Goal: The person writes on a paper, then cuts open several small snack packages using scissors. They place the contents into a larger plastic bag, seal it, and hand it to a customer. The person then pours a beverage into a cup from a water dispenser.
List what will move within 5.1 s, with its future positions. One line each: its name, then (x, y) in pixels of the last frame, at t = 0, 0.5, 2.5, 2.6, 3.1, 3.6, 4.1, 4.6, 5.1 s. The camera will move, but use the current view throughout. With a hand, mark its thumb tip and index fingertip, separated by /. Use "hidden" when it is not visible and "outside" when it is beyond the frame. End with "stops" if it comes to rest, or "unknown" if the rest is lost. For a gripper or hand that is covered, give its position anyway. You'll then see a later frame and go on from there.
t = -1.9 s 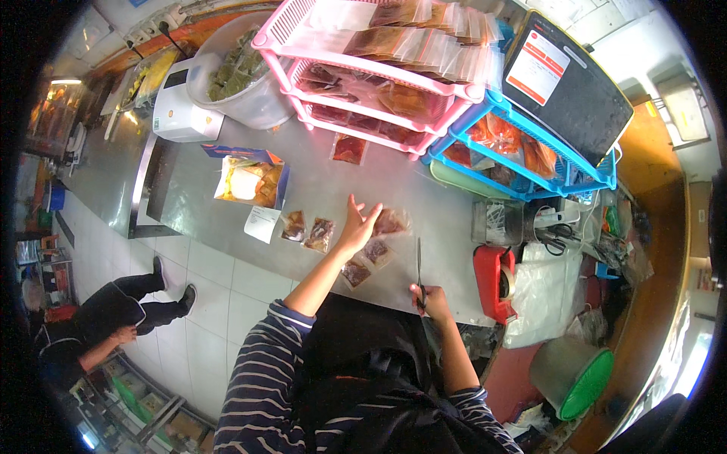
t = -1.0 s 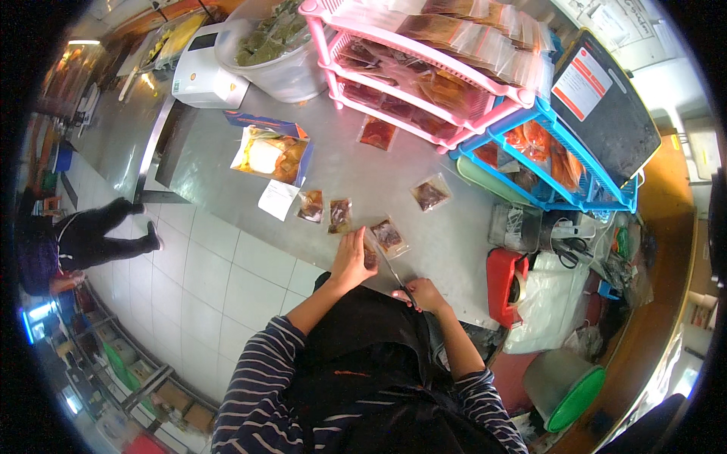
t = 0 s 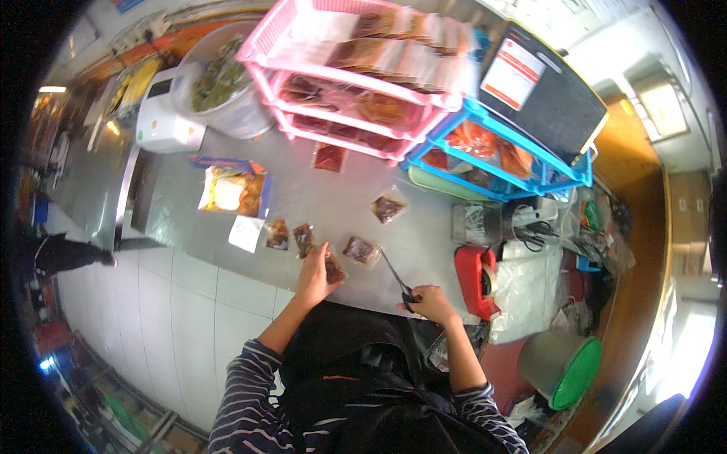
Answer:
black-handled scissors: (403, 287) (556, 263) (534, 232) stops
small brown sauce packet: (387, 207) (387, 207) (387, 207) (387, 207) (387, 207) (389, 209) (313, 244) (338, 211) hidden
small brown sauce packet: (361, 251) (361, 251) (412, 291) (395, 272) (323, 240) (323, 240) (303, 235) (322, 198) hidden
small brown sauce packet: (333, 269) (323, 255) (319, 240) (319, 240) (319, 240) (311, 235) (297, 236) hidden hidden
left hand: (340, 282)/(324, 242) (329, 241)/(324, 229) (397, 291)/(402, 274) (388, 271)/(392, 247) (286, 232)/(279, 217) (318, 241)/(290, 215) (297, 236)/(276, 225) (321, 157)/(310, 142) (318, 298)/(315, 277)
right hand: (399, 304)/(412, 304) (553, 268)/(562, 261) (391, 298)/(389, 280) (387, 278)/(381, 263) (446, 347)/(441, 343) (397, 216)/(414, 202) (321, 246)/(320, 225) (347, 210)/(351, 199) (341, 192)/(342, 172)

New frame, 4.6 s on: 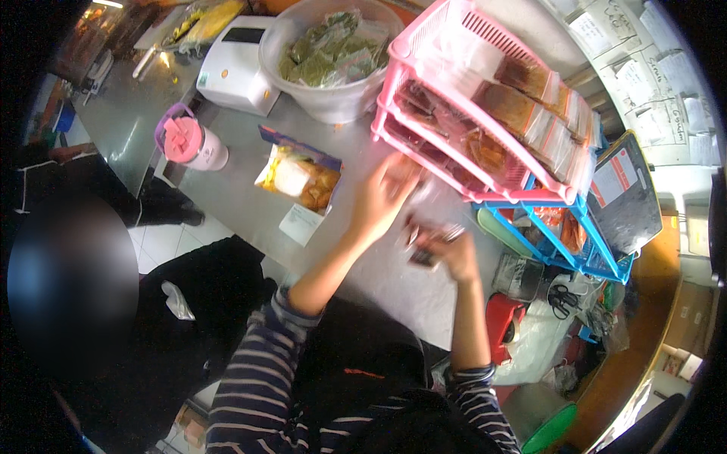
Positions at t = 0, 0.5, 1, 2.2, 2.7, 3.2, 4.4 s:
blue and orange meal box: (300, 177) (300, 177) (304, 173) (441, 280) stops
white paper receipt: (300, 224) (300, 224) (309, 221) (464, 318) (465, 318) hidden (461, 314)
black pen: hidden hidden hidden (528, 328) (461, 347) (463, 348) (466, 348)
left hand: (418, 181)/(407, 158) (358, 308)/(359, 285) (299, 219)/(286, 205) (443, 334)/(455, 316) (444, 333)/(457, 315) unknown
right hand: (421, 237)/(426, 225) (422, 218)/(430, 199) (344, 196)/(354, 194) (522, 324)/(524, 328) (460, 344)/(462, 340) stops

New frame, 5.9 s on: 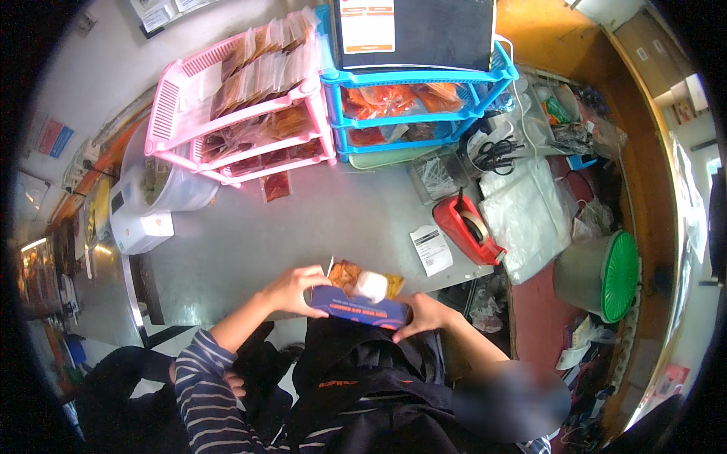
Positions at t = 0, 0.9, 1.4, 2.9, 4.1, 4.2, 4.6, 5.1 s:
blue and orange meal box: (361, 297) (355, 287) (392, 287) (418, 269) (420, 262) (408, 256) (422, 256) (422, 256)
white paper receipt: (432, 250) (432, 250) (432, 250) (422, 273) (426, 264) (415, 257) (430, 255) (430, 255)
clear plastic carrier bag: hidden hidden hidden (527, 217) (526, 223) (510, 217) (505, 221) (511, 229)
left hand: (327, 312)/(330, 285) (344, 276)/(342, 268) (391, 300)/(375, 273) (411, 283)/(416, 269) (411, 290)/(417, 251) (415, 285)/(407, 244) (472, 281)/(467, 262) (410, 308)/(407, 291)
right hand: (396, 333)/(390, 302) (504, 269)/(504, 270) (393, 277)/(396, 273) (501, 276)/(499, 271) (511, 232)/(515, 232) (500, 236)/(508, 235) (500, 238)/(504, 236) (525, 225)/(524, 225)

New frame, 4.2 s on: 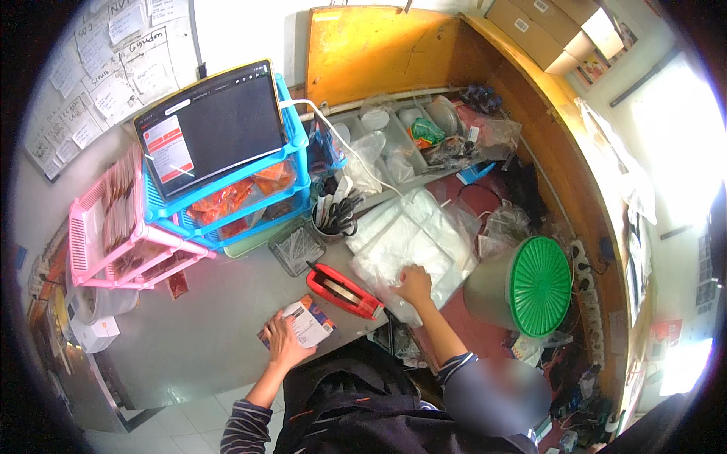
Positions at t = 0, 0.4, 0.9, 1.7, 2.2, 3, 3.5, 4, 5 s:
clear plastic carrier bag: (400, 261) (395, 266) (402, 273) (321, 302) (320, 312) (339, 306) (267, 314) (238, 342) (232, 374)
wrapped plastic cutlery: hidden hidden hidden hidden hidden hidden (378, 176) (263, 303) hidden
left hand: (315, 349)/(295, 315) (355, 342)/(346, 325) (302, 374)/(302, 358) (256, 328)/(284, 318) (259, 342)/(285, 320) (294, 309)/(283, 302) (246, 329)/(242, 325) (217, 337)/(216, 346) (211, 377)/(207, 365)
right hand: (397, 280)/(407, 276) (398, 282)/(404, 278) (420, 263)/(421, 263) (378, 261)/(368, 262) (399, 275)/(387, 273) (398, 294)/(410, 286) (366, 161)/(369, 151) (263, 342)/(260, 332) (253, 364)/(244, 359)

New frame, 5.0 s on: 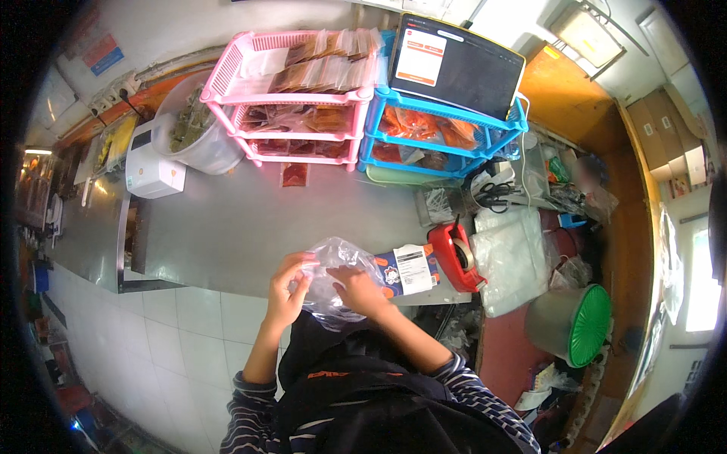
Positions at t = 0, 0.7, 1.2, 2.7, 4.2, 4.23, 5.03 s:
blue and orange meal box: (406, 271) (403, 265) (313, 292) (366, 273) (385, 276) (388, 276) (384, 251)
white paper receipt: (412, 269) (413, 266) (339, 293) (376, 279) (392, 275) (393, 274) (388, 245)
clear plastic carrier bag: (338, 280) (340, 284) (308, 285) (383, 289) (386, 297) (387, 297) (386, 259)
left hand: (309, 274)/(314, 260) (313, 280)/(312, 263) (286, 277)/(294, 258) (430, 310)/(427, 294) (403, 290)/(396, 289) (404, 292)/(397, 291) (385, 260)/(383, 257)
right hand: (340, 284)/(332, 275) (403, 287)/(388, 241) (341, 322)/(321, 252) (384, 274)/(389, 260) (408, 281)/(409, 283) (402, 267)/(404, 267) (425, 109)/(433, 89)

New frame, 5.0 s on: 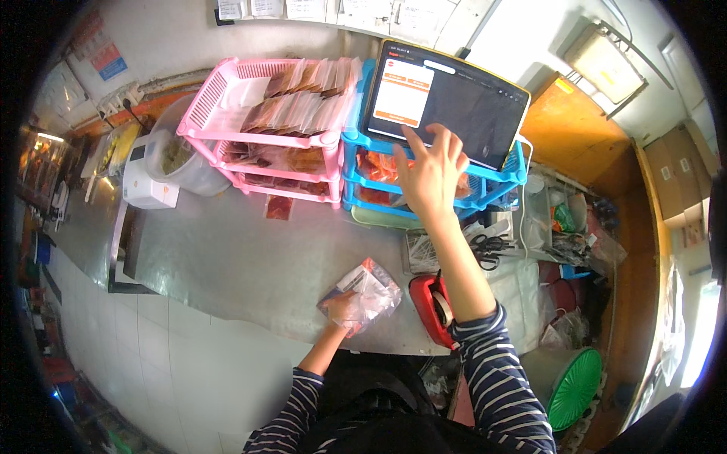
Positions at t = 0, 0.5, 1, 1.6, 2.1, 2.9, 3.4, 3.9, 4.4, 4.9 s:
blue and orange meal box: (362, 294) (362, 301) (353, 310) (358, 312) (360, 310) (363, 306) (361, 306) (361, 306) (360, 303) (364, 309)
white paper receipt: (367, 288) (370, 294) (361, 304) (368, 304) (369, 304) (368, 303) (364, 302) (363, 301) (365, 299) (370, 308)
clear plastic carrier bag: (365, 302) (364, 311) (357, 319) (351, 306) (352, 305) (352, 322) stops
thin white cable tie: hidden hidden (420, 246) (370, 324) (360, 324) (356, 324) (364, 320) (361, 318) (361, 316) hidden
left hand: (364, 303)/(361, 299) (365, 313)/(361, 312) (364, 318)/(351, 316) (356, 307)/(351, 312) (362, 307)/(354, 308) (352, 326)/(354, 312) (350, 326)/(358, 318) (350, 325)/(358, 316) (352, 322)/(356, 315) (363, 318)/(350, 304)
right hand: (402, 155)/(413, 132) (422, 233)/(423, 233) (424, 243)/(426, 245) (375, 328)/(375, 323) (360, 329)/(363, 328) (356, 333)/(357, 325) (368, 322)/(368, 323) (364, 322)/(366, 318) (363, 320)/(368, 318) (450, 321)/(458, 318)

